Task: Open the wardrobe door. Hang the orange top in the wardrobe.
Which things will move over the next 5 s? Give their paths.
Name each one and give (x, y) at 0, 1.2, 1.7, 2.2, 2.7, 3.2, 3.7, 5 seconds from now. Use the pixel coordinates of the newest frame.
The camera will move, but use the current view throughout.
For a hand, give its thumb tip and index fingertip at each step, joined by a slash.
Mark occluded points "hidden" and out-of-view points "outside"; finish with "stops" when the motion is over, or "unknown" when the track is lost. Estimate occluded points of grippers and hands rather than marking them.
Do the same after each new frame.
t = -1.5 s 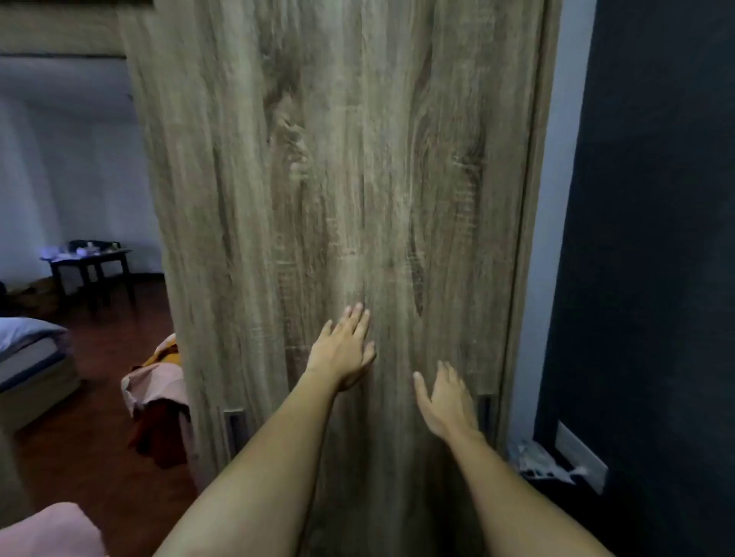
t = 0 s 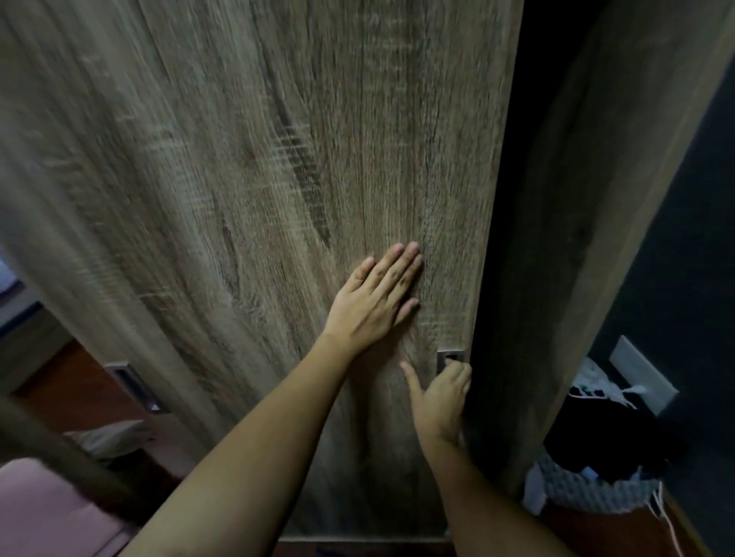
wooden sliding wardrobe door: (276, 230) outside outside outside stops
orange T-shirt: hidden outside outside outside outside outside outside (193, 467)
left hand: (412, 294)/(409, 250) (134, 308)/(116, 270) (101, 316)/(90, 279) outside outside outside outside (153, 270)/(171, 263)
right hand: (399, 362)/(438, 364) (170, 377)/(205, 375) (165, 395)/(182, 378) (109, 408)/(107, 393) outside outside outside (274, 388)/(265, 368)

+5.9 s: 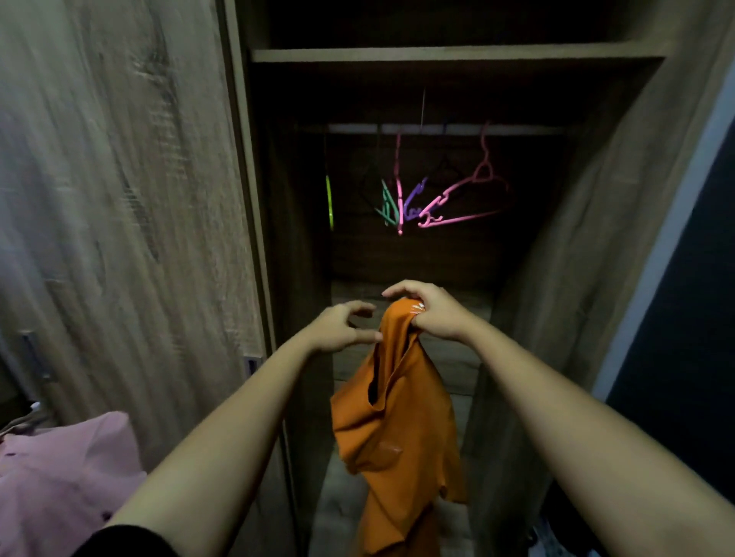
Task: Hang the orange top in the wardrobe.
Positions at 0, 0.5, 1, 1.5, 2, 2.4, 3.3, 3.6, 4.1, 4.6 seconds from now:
orange T-shirt: (399, 431) (392, 418) (394, 414) (395, 417) (397, 393) (380, 377) (431, 335) (410, 367) (404, 389) (435, 384)
lime-green plastic hanger: (330, 198) (330, 198) (330, 198) (330, 198) (330, 198) (330, 198) (324, 174) (328, 210) (317, 312) (345, 300)
left hand: (378, 333)/(376, 313) (355, 296)/(345, 298) (318, 317)/(315, 310) (337, 260)/(337, 272) (357, 299)/(344, 312) (328, 252)/(317, 282) (321, 171)/(320, 168) (320, 221)/(319, 224) (261, 330)/(269, 321) (281, 314)/(286, 305)
right hand: (407, 324)/(381, 296) (457, 357)/(444, 347) (471, 337)/(470, 333) (471, 289)/(455, 282) (508, 255)/(489, 255) (465, 282)/(443, 268) (449, 280)/(428, 251) (444, 297)/(428, 266) (429, 313)/(415, 285) (456, 299)/(443, 270)

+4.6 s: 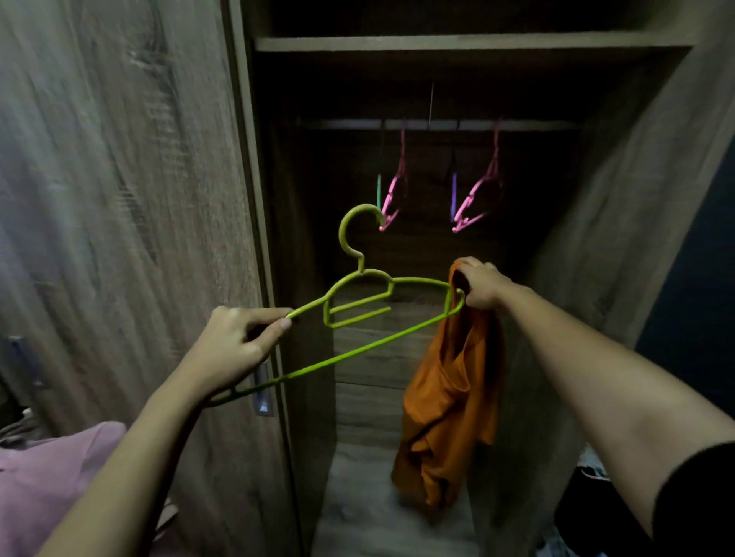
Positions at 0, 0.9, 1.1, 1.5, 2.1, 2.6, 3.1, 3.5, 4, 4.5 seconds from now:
orange T-shirt: (450, 390) (431, 409) (454, 409) (495, 410) (429, 452) (378, 433) (384, 417) (313, 393) (313, 319) (332, 253)
lime-green plastic hanger: (358, 304) (373, 287) (378, 292) (456, 312) (430, 337) (393, 310) (386, 305) (346, 273) (324, 190) (324, 148)
left hand: (292, 321)/(295, 310) (392, 382)/(381, 346) (408, 384)/(400, 356) (360, 404)/(358, 394) (372, 348)/(370, 312) (325, 314)/(331, 301) (319, 321)/(320, 317) (306, 292)/(305, 294) (336, 253)/(317, 213) (346, 199)/(338, 171)
right hand: (469, 301)/(454, 270) (417, 259)/(420, 254) (428, 259)/(430, 252) (498, 283)/(499, 271) (473, 320)/(462, 322) (507, 350)/(498, 335) (448, 296)/(443, 303) (339, 267)/(342, 284) (321, 197)/(320, 198) (324, 156)/(320, 169)

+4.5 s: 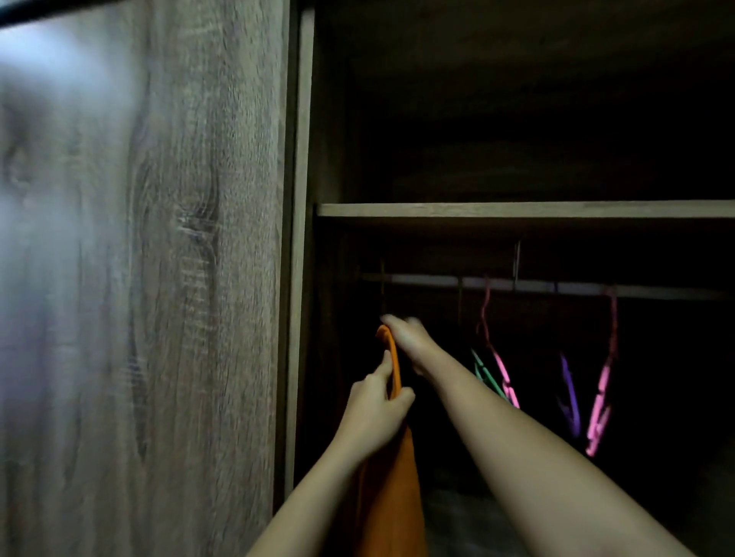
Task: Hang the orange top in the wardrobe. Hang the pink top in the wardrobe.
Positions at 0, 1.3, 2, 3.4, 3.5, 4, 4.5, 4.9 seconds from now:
orange T-shirt: (388, 488) outside stops
left hand: (410, 386)/(400, 342) outside outside outside outside outside outside outside
right hand: (381, 318)/(375, 331) outside outside outside outside outside outside outside

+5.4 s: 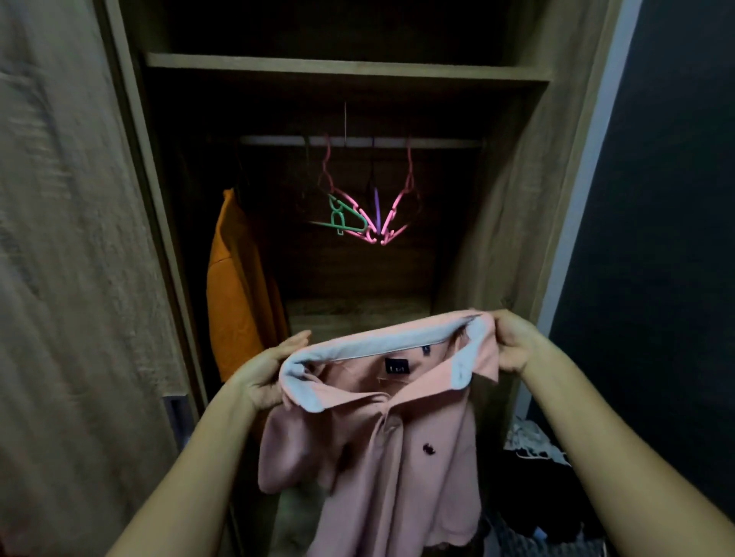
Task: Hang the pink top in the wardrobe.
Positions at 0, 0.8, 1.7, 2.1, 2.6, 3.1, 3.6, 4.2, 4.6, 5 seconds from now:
pink polo shirt: (385, 454) (363, 438) (341, 428) (325, 418) (361, 364) (385, 326) (361, 388) (334, 436) (315, 444) (337, 465)
mint-green plastic hanger: (340, 215) (340, 215) (340, 215) (340, 215) (340, 215) (340, 209) (295, 235) (232, 372) (266, 384) (276, 354)
left hand: (310, 343)/(318, 338) (312, 276)/(319, 273) (270, 314)/(279, 286) (270, 293)/(275, 278) (315, 215)/(319, 231) (339, 191)/(331, 189) (302, 253)/(295, 256) (188, 398)/(199, 380) (244, 383)/(254, 378) (240, 370)/(234, 344)
right hand: (463, 316)/(458, 323) (446, 366)/(440, 332) (413, 306)/(414, 298) (406, 314)/(395, 309) (383, 279)/(376, 273) (400, 252)/(384, 243) (381, 302)/(369, 295) (376, 344)/(354, 309) (299, 350)/(273, 314) (312, 306)/(339, 294)

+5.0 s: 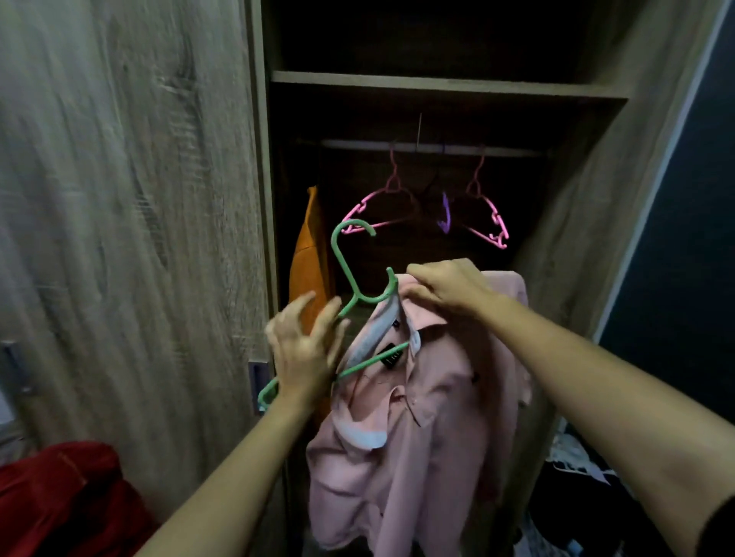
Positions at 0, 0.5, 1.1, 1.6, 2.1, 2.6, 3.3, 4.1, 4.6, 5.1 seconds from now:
pink polo shirt: (419, 425) (464, 425) (425, 434) (400, 432) (374, 426) (398, 416) (396, 410) (334, 319) (355, 294) (370, 293)
mint-green plastic hanger: (367, 327) (434, 317) (419, 314) (411, 309) (380, 297) (394, 283) (380, 289) (343, 231) (358, 180) (357, 179)
left hand: (341, 337)/(338, 315) (338, 382)/(350, 374) (397, 332)/(405, 310) (346, 314)/(316, 316) (306, 295)/(283, 307) (299, 307)/(292, 305) (319, 328)/(321, 319) (332, 261)/(324, 266) (361, 192)/(350, 190) (363, 201)/(356, 201)
right hand: (406, 288)/(422, 282) (471, 295)/(487, 295) (450, 300)/(468, 312) (469, 269)/(480, 302) (479, 334)/(485, 318) (460, 277)/(468, 285) (443, 273)/(444, 276) (360, 223)/(362, 201) (389, 235)/(392, 224) (395, 240)/(396, 226)

